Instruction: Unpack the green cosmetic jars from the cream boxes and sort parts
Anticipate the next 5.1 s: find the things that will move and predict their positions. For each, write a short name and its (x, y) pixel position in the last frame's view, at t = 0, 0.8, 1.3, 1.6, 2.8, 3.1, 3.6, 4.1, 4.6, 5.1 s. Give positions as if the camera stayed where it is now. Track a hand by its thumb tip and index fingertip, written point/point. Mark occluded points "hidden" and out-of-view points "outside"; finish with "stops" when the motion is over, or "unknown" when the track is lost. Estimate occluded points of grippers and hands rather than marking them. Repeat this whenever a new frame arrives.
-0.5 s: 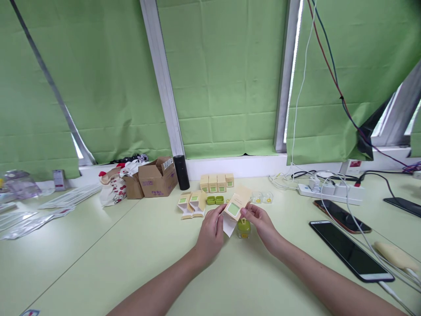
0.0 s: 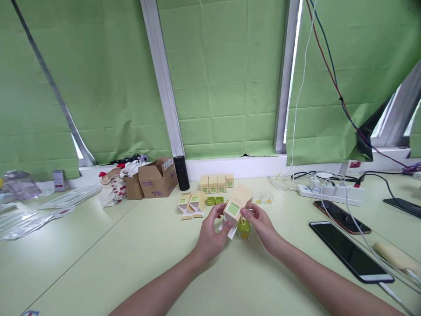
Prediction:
cream cardboard box with green label: (235, 210) (233, 212) (232, 212) (229, 212) (194, 218) (194, 226) stops
green jar lid with ring: (244, 226) (244, 226) (244, 226) (244, 226) (244, 226) (244, 226) (244, 226) (244, 226) (238, 217) (237, 212)
clear plastic jar base: (244, 235) (244, 235) (244, 235) (244, 235) (244, 235) (244, 235) (244, 235) (244, 235) (239, 226) (238, 219)
left hand: (232, 221)/(227, 206) (226, 214)/(224, 205) (227, 214)/(223, 216) (216, 213)/(219, 213) (188, 219)/(179, 228) (188, 223)/(181, 235) (187, 219)/(178, 232) (238, 236)/(239, 217) (237, 225)/(235, 214) (231, 214)/(231, 209)
right hand: (242, 209)/(240, 209) (242, 211)/(241, 216) (241, 212)/(243, 217) (247, 209)/(246, 207) (247, 212)/(246, 210) (247, 213)/(246, 211) (247, 213)/(246, 211) (247, 215)/(244, 214) (246, 212)/(243, 212) (241, 217)/(237, 214)

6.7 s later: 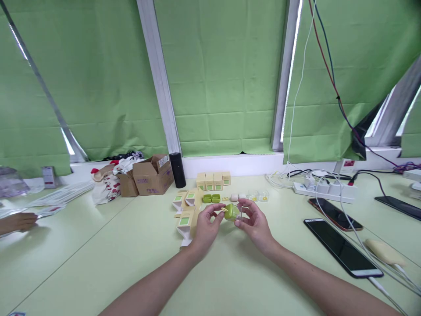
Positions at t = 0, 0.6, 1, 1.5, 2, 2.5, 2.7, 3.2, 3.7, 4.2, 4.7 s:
green jar lid with ring: (231, 212) (231, 214) (230, 217) (230, 220) (229, 222) (223, 210) (217, 205) (222, 214) stops
clear plastic jar base: (237, 212) (237, 214) (236, 218) (235, 220) (234, 223) (234, 214) (233, 211) (239, 206) (251, 191) (266, 201) (266, 201)
small white inner jar: hidden hidden hidden hidden hidden hidden (222, 209) (227, 216) stops
left hand: (225, 211)/(225, 207) (226, 214)/(226, 214) (226, 216)/(228, 217) (225, 218)/(228, 222) (221, 220)/(226, 221) (217, 207)/(217, 210) (212, 201)/(211, 206) (220, 208)/(218, 215) stops
right hand: (235, 221)/(239, 203) (235, 223)/(236, 207) (235, 227)/(233, 211) (233, 229)/(229, 215) (231, 233)/(227, 220) (234, 223)/(233, 204) (238, 218)/(237, 200) (241, 212)/(241, 202) (254, 194)/(257, 197) (275, 204)/(271, 203) (273, 206)/(269, 195)

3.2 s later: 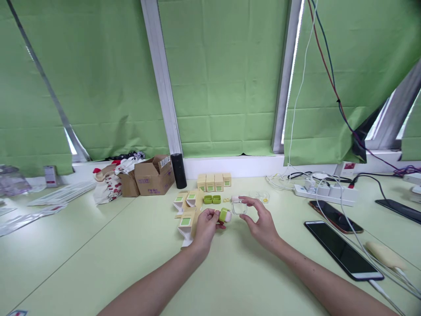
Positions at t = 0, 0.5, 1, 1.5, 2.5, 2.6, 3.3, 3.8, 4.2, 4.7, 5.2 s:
green jar lid with ring: (224, 215) (224, 215) (224, 215) (224, 216) (224, 215) (224, 215) (227, 218) (234, 213) (235, 212) (234, 212) (231, 215)
clear plastic jar base: (240, 207) (252, 192) (267, 202) stops
small white inner jar: (228, 217) (229, 216) (229, 217) (229, 218) (230, 217) (229, 217) (233, 218) (240, 213) (241, 212) (240, 211) (237, 217)
left hand: (222, 208)/(219, 216) (222, 209)/(219, 216) (223, 209)/(220, 216) (223, 209)/(220, 217) (223, 212)/(220, 217) (223, 213)/(220, 218) (226, 212)/(225, 222) (222, 209)/(222, 220) (222, 210)/(220, 218) (223, 209)/(222, 211) (231, 217)/(230, 210)
right hand: (243, 213)/(242, 203) (255, 195)/(258, 198) (276, 206)/(272, 205) (274, 208)/(270, 196) (242, 227)/(229, 214) (240, 229)/(227, 215) (239, 223)/(231, 213) (239, 213)/(235, 211) (240, 212)/(239, 210) (238, 215)/(239, 208) (237, 222)/(235, 212)

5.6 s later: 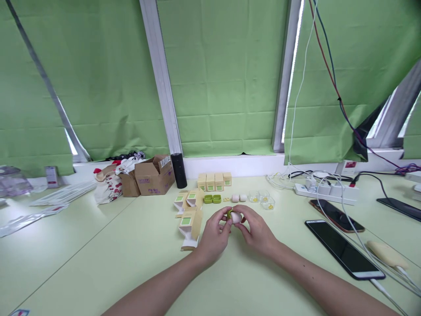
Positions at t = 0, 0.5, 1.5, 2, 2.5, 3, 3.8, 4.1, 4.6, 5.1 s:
left hand: (232, 219)/(232, 209) (232, 219)/(234, 213) (229, 221)/(236, 219) (231, 225)/(234, 210) (231, 223)/(228, 214) (230, 217)/(230, 210) (229, 217)/(233, 212) (228, 216)/(233, 214) (230, 217)/(233, 212) (237, 218)/(233, 208)
right hand: (240, 222)/(232, 211) (238, 224)/(231, 213) (239, 224)/(229, 217) (245, 226)/(230, 220) (235, 223)/(234, 213) (239, 220)/(233, 211) (237, 222)/(230, 214) (239, 221)/(230, 216) (237, 221)/(232, 215) (235, 215)/(233, 212)

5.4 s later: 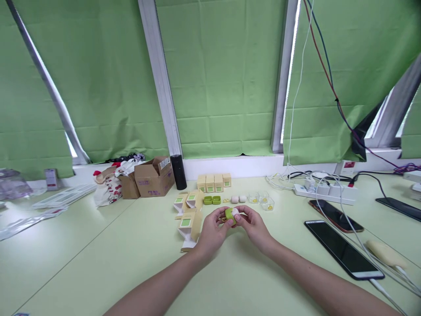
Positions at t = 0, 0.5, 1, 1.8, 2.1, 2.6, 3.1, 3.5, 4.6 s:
small white inner jar: (235, 212) (236, 210) (250, 200) (250, 201) (250, 200) (242, 199) (242, 203) stops
left hand: (236, 219)/(232, 210) (233, 217)/(228, 209) (226, 212)/(222, 204) (228, 213)/(223, 205) (228, 214)/(224, 206) (228, 215)/(223, 207) (228, 216)/(224, 207) (229, 217)/(224, 208) (232, 218)/(228, 215)
right hand: (235, 214)/(233, 212) (240, 209)/(236, 210) (255, 198)/(248, 201) (249, 203)/(250, 197) (246, 203)/(248, 194) (249, 203)/(241, 197) (248, 205)/(243, 204) (252, 204)/(245, 196) (235, 223)/(232, 210)

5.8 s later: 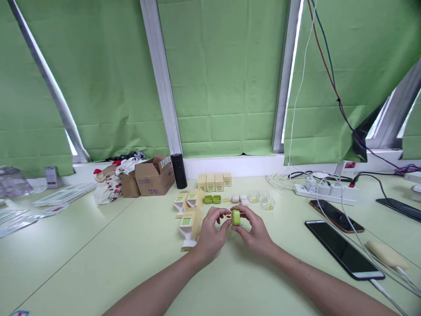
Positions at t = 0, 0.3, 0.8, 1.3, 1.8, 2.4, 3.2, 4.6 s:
left hand: (230, 219)/(231, 215) (229, 219)/(230, 219) (230, 221)/(230, 223) (230, 223)/(231, 225) (232, 222)/(233, 225) (232, 219)/(229, 209) (232, 224)/(232, 207) (231, 228)/(237, 215)
right hand: (235, 226)/(232, 211) (235, 227)/(233, 211) (235, 229)/(232, 215) (235, 230)/(232, 215) (235, 228)/(232, 214) (235, 221)/(229, 208) (238, 223)/(233, 209) (243, 219)/(236, 222)

